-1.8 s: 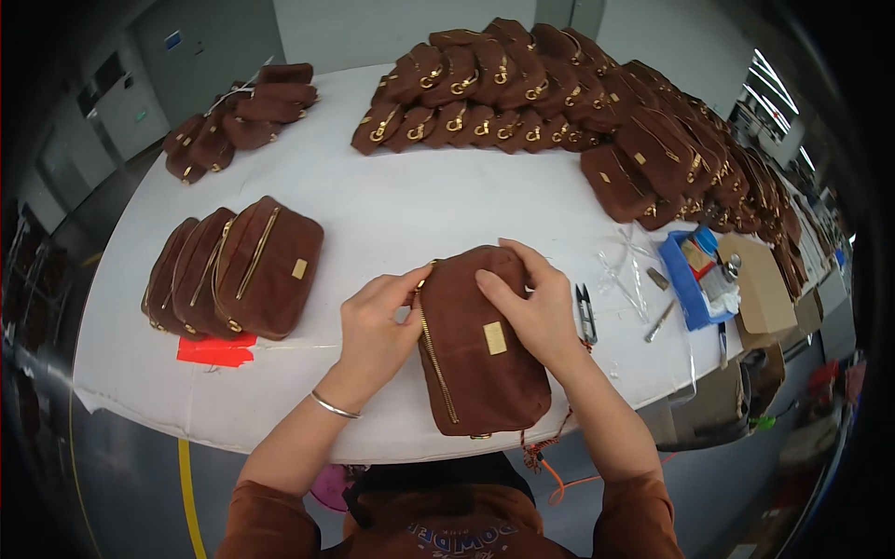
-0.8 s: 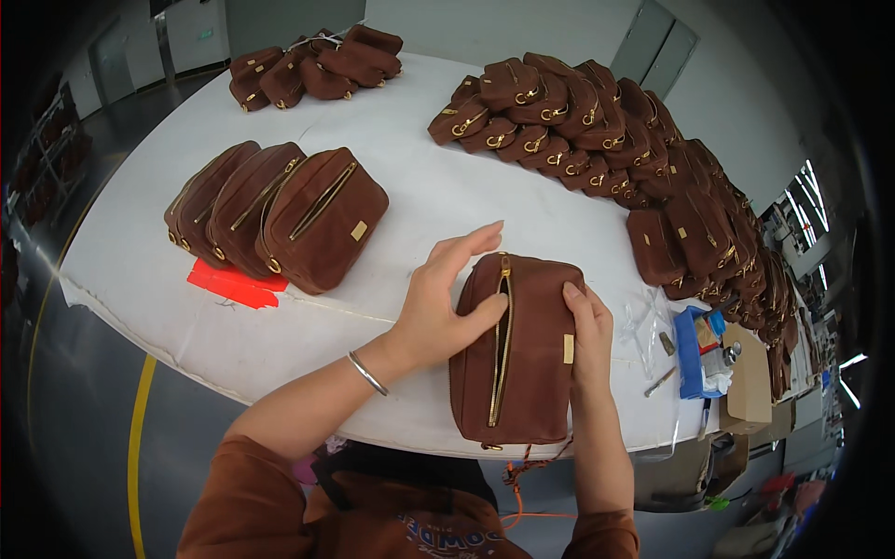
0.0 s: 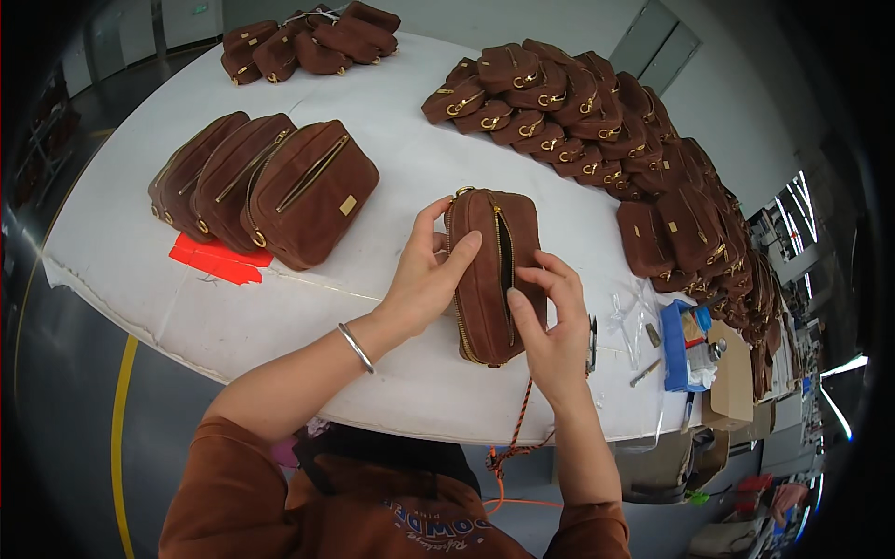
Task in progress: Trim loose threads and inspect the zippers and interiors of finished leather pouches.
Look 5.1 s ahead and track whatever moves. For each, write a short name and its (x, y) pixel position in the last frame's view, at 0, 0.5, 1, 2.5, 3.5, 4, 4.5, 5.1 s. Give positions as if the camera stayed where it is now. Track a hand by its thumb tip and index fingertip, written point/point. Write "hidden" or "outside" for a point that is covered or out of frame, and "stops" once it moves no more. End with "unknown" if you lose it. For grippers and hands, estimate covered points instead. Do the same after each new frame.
brown leather zip pouch: (494, 277) (502, 274) (536, 252) (484, 225) (561, 294) (437, 366) (436, 374) (433, 383)
left hand: (476, 235)/(452, 206) (485, 248)/(464, 199) (486, 272)/(479, 204) (420, 181)/(423, 179) (480, 277)/(495, 246) (464, 330)/(492, 265) (464, 336)/(486, 303) (466, 347)/(489, 316)
right hand: (516, 295)/(529, 269) (501, 279)/(509, 275) (575, 292)/(605, 261) (557, 285)/(543, 261) (659, 286)/(647, 256) (505, 293)/(484, 281) (580, 316)/(595, 301) (549, 342)/(555, 322)

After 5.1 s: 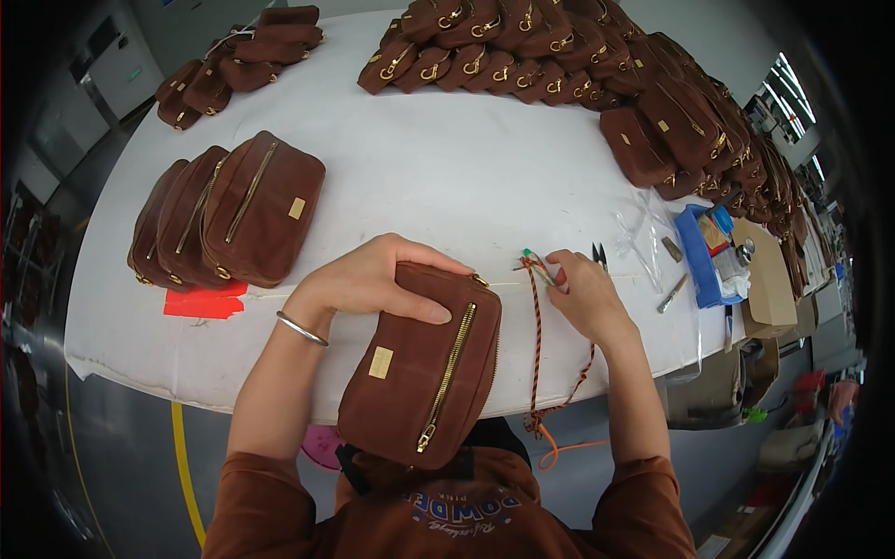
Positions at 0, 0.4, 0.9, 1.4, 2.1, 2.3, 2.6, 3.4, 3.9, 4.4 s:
brown leather zip pouch: (421, 366) (419, 367) (418, 374) (418, 375) (421, 374) (422, 373) (445, 359) (466, 370) stops
green-capped awl on a braided cord: (543, 270) (611, 235) (562, 301) (557, 305) (535, 361) (512, 382) (520, 340) (562, 295) (552, 306) (564, 291)
left hand: (444, 320)/(467, 277) (447, 318)/(468, 282) (462, 297)/(467, 286) (465, 294)/(469, 287) (461, 289)/(466, 286) (461, 288)/(464, 290) (462, 268)/(460, 282) (463, 301)/(478, 274) stops
right hand: (554, 285)/(555, 261) (588, 255)/(583, 241) (513, 299)/(521, 290) (505, 309)/(515, 297) (493, 327)/(497, 315) (486, 336)/(484, 323) (493, 309)/(492, 292) (511, 285)/(522, 280) (497, 298)/(509, 292) (509, 293)/(515, 287)

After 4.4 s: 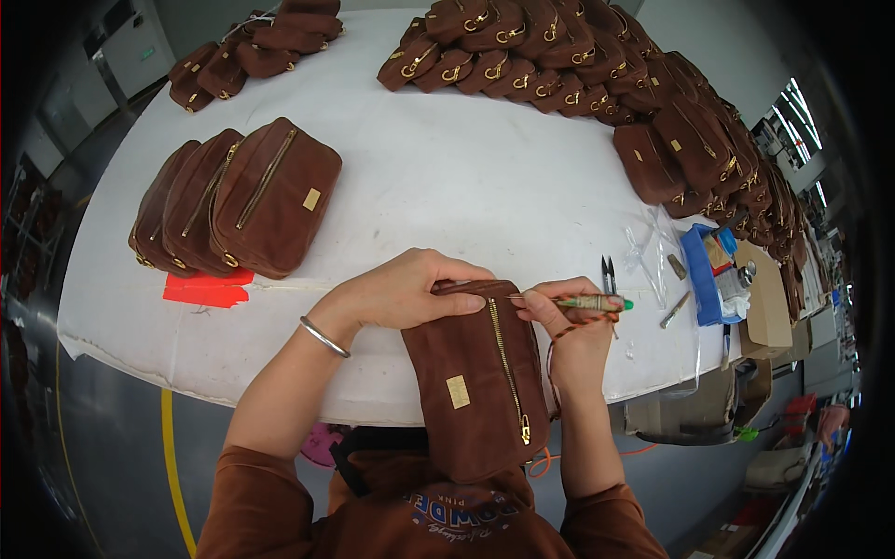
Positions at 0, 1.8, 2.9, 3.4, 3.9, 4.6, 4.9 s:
brown leather zip pouch: (475, 377) (466, 398) (464, 395) (491, 371) (491, 373) (495, 323) (505, 285)
green-capped awl on a braided cord: (583, 302) (586, 298) (543, 366) (595, 352) (590, 337) (618, 236) (587, 256)
left hand: (480, 306)/(494, 287) (495, 314)/(504, 312) (492, 288)/(489, 309) (501, 276)/(496, 287) (500, 285)/(505, 285) (472, 234)/(481, 241) (453, 210)/(460, 194)
right hand: (524, 300)/(531, 294) (527, 312)/(538, 303) (506, 326)/(507, 312) (536, 319)/(549, 321) (533, 306)/(546, 305) (583, 265)/(593, 252) (572, 252)/(570, 244)

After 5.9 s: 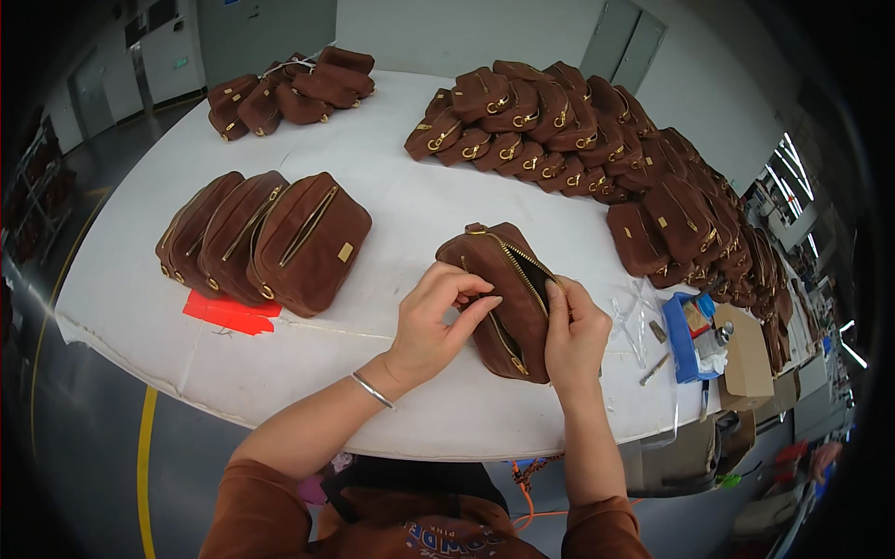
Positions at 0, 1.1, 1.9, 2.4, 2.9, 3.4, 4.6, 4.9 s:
brown leather zip pouch: (501, 300) (432, 355) (438, 389) (459, 382) (454, 404) (456, 400) (438, 367) (447, 377)
left hand: (490, 302)/(483, 285) (320, 403)/(316, 385) (400, 417)/(405, 353) (409, 405)/(388, 344) (418, 404)/(415, 363) (426, 418)/(421, 353) (373, 369)/(348, 346) (436, 449)/(422, 430)
right hand: (554, 285)/(551, 282) (490, 364)/(486, 345) (460, 348)/(468, 337) (512, 383)/(544, 339) (477, 387)/(497, 343) (449, 348)/(455, 332) (493, 401)/(533, 363) (507, 392)/(540, 360)

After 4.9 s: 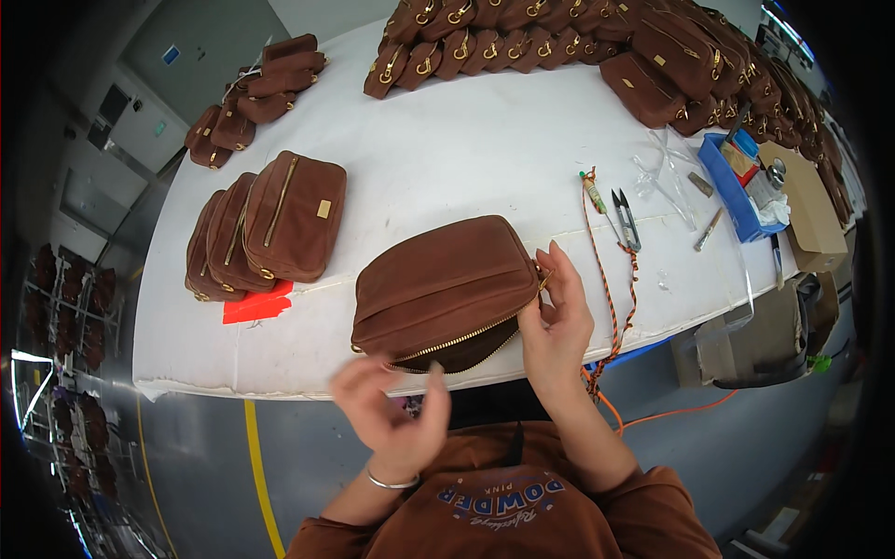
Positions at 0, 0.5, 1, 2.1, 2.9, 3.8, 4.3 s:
brown leather zip pouch: (447, 293) (428, 262) (464, 308) (470, 303) (441, 309) (471, 274) (454, 270)
left hand: (443, 376)/(407, 357) (485, 320)/(469, 269) (456, 360)/(468, 265) (463, 381)/(469, 260) (344, 251)/(401, 222) (407, 288)/(432, 251) (389, 252)/(421, 228)
right hand: (521, 293)/(551, 245) (495, 320)/(537, 235) (525, 282)/(524, 213) (547, 220)/(497, 178) (503, 269)/(485, 235) outside (573, 373)/(564, 301)

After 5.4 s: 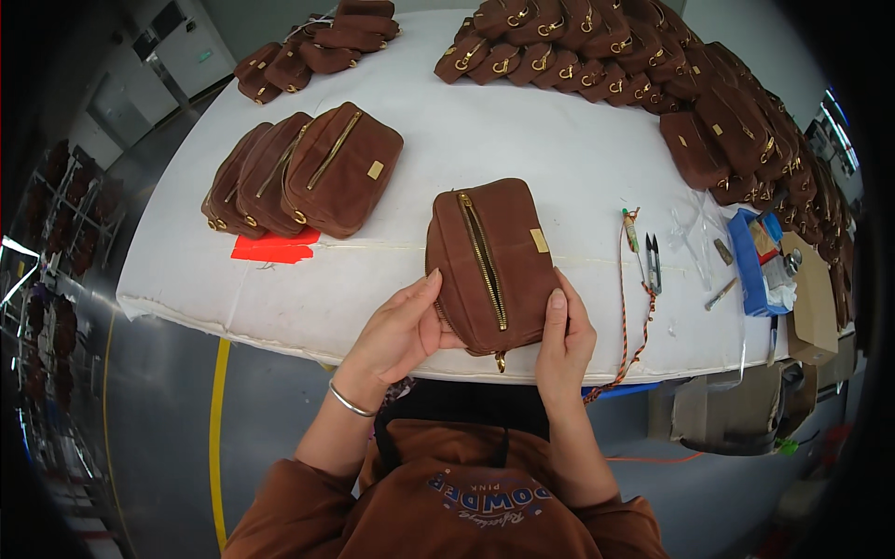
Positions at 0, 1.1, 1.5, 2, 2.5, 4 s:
brown leather zip pouch: (492, 268) (493, 269) (493, 270) (492, 271) (493, 257) (515, 249)
left hand: (433, 268)/(474, 269) (423, 291)/(425, 266) (446, 314)/(442, 310) (304, 324)/(298, 319) (504, 329)/(496, 298) (472, 250)/(502, 264)
right hand: (557, 293)/(555, 273) (563, 291)/(553, 269) (563, 292)/(554, 270) (564, 294)/(555, 273) (569, 285)/(561, 260) (578, 254)/(568, 248)

